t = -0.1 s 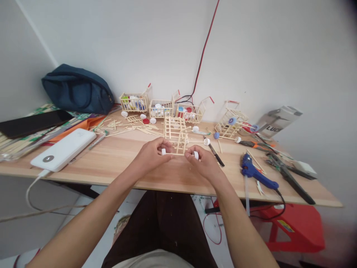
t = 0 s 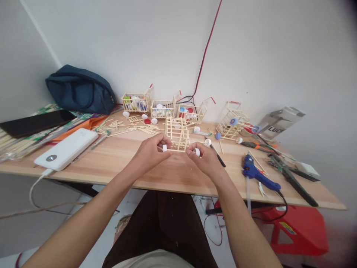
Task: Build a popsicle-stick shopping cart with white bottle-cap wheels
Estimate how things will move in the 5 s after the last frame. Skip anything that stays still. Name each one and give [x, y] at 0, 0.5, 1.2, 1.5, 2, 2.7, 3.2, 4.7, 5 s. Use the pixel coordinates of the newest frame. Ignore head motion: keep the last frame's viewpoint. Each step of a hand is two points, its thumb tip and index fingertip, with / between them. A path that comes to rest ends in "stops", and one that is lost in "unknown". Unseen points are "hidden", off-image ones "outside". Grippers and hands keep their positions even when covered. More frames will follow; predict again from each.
stick axle with white cap wheel: [180, 150] [179, 134] [178, 136] [178, 136] [177, 137] [176, 136] [177, 136] [175, 139] [175, 139]
white bottle cap: [197, 152] [196, 135] [194, 137] [193, 138] [191, 137] [191, 138] [192, 137] hidden hidden
left hand: [171, 153]/[170, 148] [171, 135]/[170, 133] [171, 137]/[168, 132] [171, 136]/[168, 132] [171, 136]/[167, 132] [167, 137]/[167, 131] [170, 136]/[167, 130] [170, 130]/[166, 127] [171, 128]/[166, 126]
right hand: [188, 151]/[189, 153] [186, 136]/[189, 137] [187, 136]/[188, 135] [186, 137]/[188, 137] [186, 137]/[187, 137] [186, 138]/[186, 138] [185, 137]/[188, 137] [187, 127]/[189, 132] [186, 129]/[189, 131]

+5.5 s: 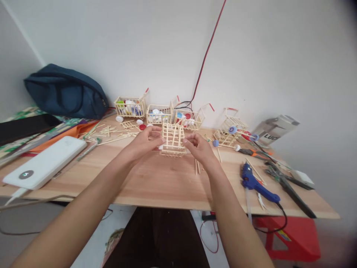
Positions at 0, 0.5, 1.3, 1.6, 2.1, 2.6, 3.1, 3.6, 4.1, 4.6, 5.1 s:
unfinished wooden stick cart frame: [173, 139] [174, 138] [175, 142] [175, 144] [174, 150] [173, 151] [173, 152] [174, 152] [173, 150] stops
stick axle with white cap wheel: [173, 150] [173, 150] [174, 158] [173, 164] [172, 174] [170, 175] [169, 178] hidden hidden hidden hidden
white bottle cap: hidden hidden [190, 163] [190, 170] [190, 181] [188, 184] [185, 182] hidden hidden hidden hidden
left hand: [169, 139]/[164, 132] [169, 142]/[165, 131] [165, 159]/[164, 138] [163, 167]/[165, 146] [157, 177]/[164, 159] [155, 179]/[163, 162] [156, 168]/[155, 151] [162, 169]/[158, 150] [169, 165]/[157, 151] [169, 164]/[173, 160] [173, 164]/[174, 164]
right hand: [184, 140]/[187, 140] [182, 141]/[185, 140] [184, 156]/[187, 153] [185, 164]/[186, 159] [185, 173]/[186, 167] [183, 173]/[185, 168] [183, 172]/[186, 168] [179, 169]/[179, 170] stops

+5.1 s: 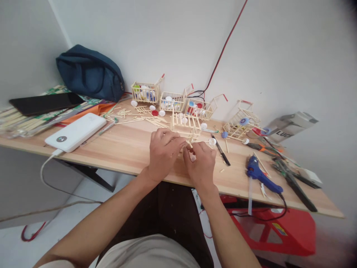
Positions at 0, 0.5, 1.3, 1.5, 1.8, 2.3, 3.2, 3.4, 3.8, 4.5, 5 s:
stick axle with white cap wheel: hidden hidden [177, 157] [177, 157] [177, 157] [180, 156] [183, 150] [183, 150] [186, 148] [184, 148] [183, 149]
white bottle cap: hidden [188, 162] [188, 162] [188, 162] [191, 157] [194, 156] [197, 149] stops
left hand: [185, 141]/[186, 142] [182, 140]/[183, 140] [167, 145]/[168, 133] [167, 148]/[167, 132] [166, 145]/[168, 136] [170, 143]/[171, 137] [177, 144]/[176, 123] [188, 146]/[180, 122] [184, 139]/[184, 125] [180, 140]/[182, 124] [177, 143]/[170, 125]
right hand: [187, 148]/[188, 153] [187, 147]/[189, 147] [189, 141]/[187, 140] [190, 142]/[189, 139] [191, 156]/[192, 153] [190, 157]/[191, 154] [193, 151]/[193, 144] [192, 151]/[192, 145] [191, 151]/[193, 146] [191, 150]/[194, 142] [191, 150]/[194, 142]

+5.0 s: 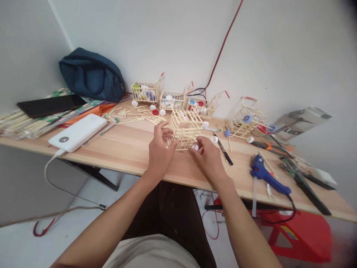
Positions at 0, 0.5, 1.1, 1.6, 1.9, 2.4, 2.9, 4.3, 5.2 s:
stick axle with white cap wheel: [182, 148] [182, 147] [183, 147] [182, 146] [182, 146] [180, 147] [179, 147] [177, 146] [174, 148]
white bottle cap: [195, 147] [195, 147] [195, 146] [195, 145] [195, 145] [194, 147] [195, 148] [197, 149] [212, 148]
left hand: [176, 141]/[168, 123] [175, 139]/[168, 124] [177, 139]/[170, 124] [178, 140]/[173, 125] [177, 140]/[172, 124] [170, 140]/[168, 121] [187, 151]/[187, 152] [189, 150]/[188, 150] [180, 153]/[182, 157]
right hand: [191, 148]/[194, 141] [191, 148]/[194, 143] [191, 147]/[193, 140] [191, 146]/[193, 138] [191, 147]/[193, 137] [193, 151]/[194, 145] [193, 152]/[193, 144] [198, 154]/[195, 144] [212, 151]/[210, 147]

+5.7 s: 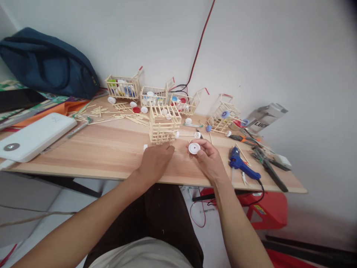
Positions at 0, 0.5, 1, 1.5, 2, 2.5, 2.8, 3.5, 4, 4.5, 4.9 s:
white bottle cap: [194, 148] [187, 154] [200, 136] [199, 132] stops
white bottle cap: hidden hidden hidden hidden hidden [181, 101] [188, 94] [180, 138] [186, 139] [198, 133] [195, 127]
left hand: [167, 152]/[168, 155] [183, 162]/[188, 157] [176, 160]/[181, 159] [165, 162]/[169, 161] [165, 162]/[170, 162] [165, 161]/[170, 161] [164, 161]/[170, 160] [162, 158]/[168, 156] stops
right hand: [196, 150]/[192, 144] [190, 155]/[184, 153] [198, 137]/[198, 136] [200, 125]/[201, 126] [181, 102]/[179, 105] [184, 98]/[183, 101] [191, 93]/[191, 95] [198, 124]/[195, 121] [187, 143]/[185, 141] [200, 138]/[192, 132] [193, 130]/[194, 134]

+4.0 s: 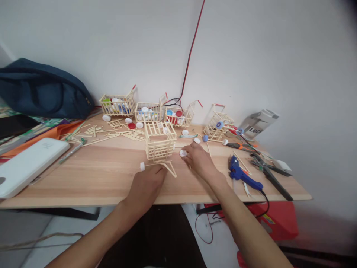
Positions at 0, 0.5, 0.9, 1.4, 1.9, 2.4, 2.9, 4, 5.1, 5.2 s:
white bottle cap: [183, 153] [194, 152] [191, 145] [189, 110] hidden hidden hidden hidden hidden hidden
right hand: [185, 157]/[183, 154] [197, 154]/[189, 147] [190, 146]/[191, 149] [187, 113]/[190, 117] [181, 111]/[181, 112] [176, 115]/[176, 116] [159, 94]/[160, 97] [176, 119]/[176, 117] [181, 115]/[179, 110] [181, 116]/[179, 111]

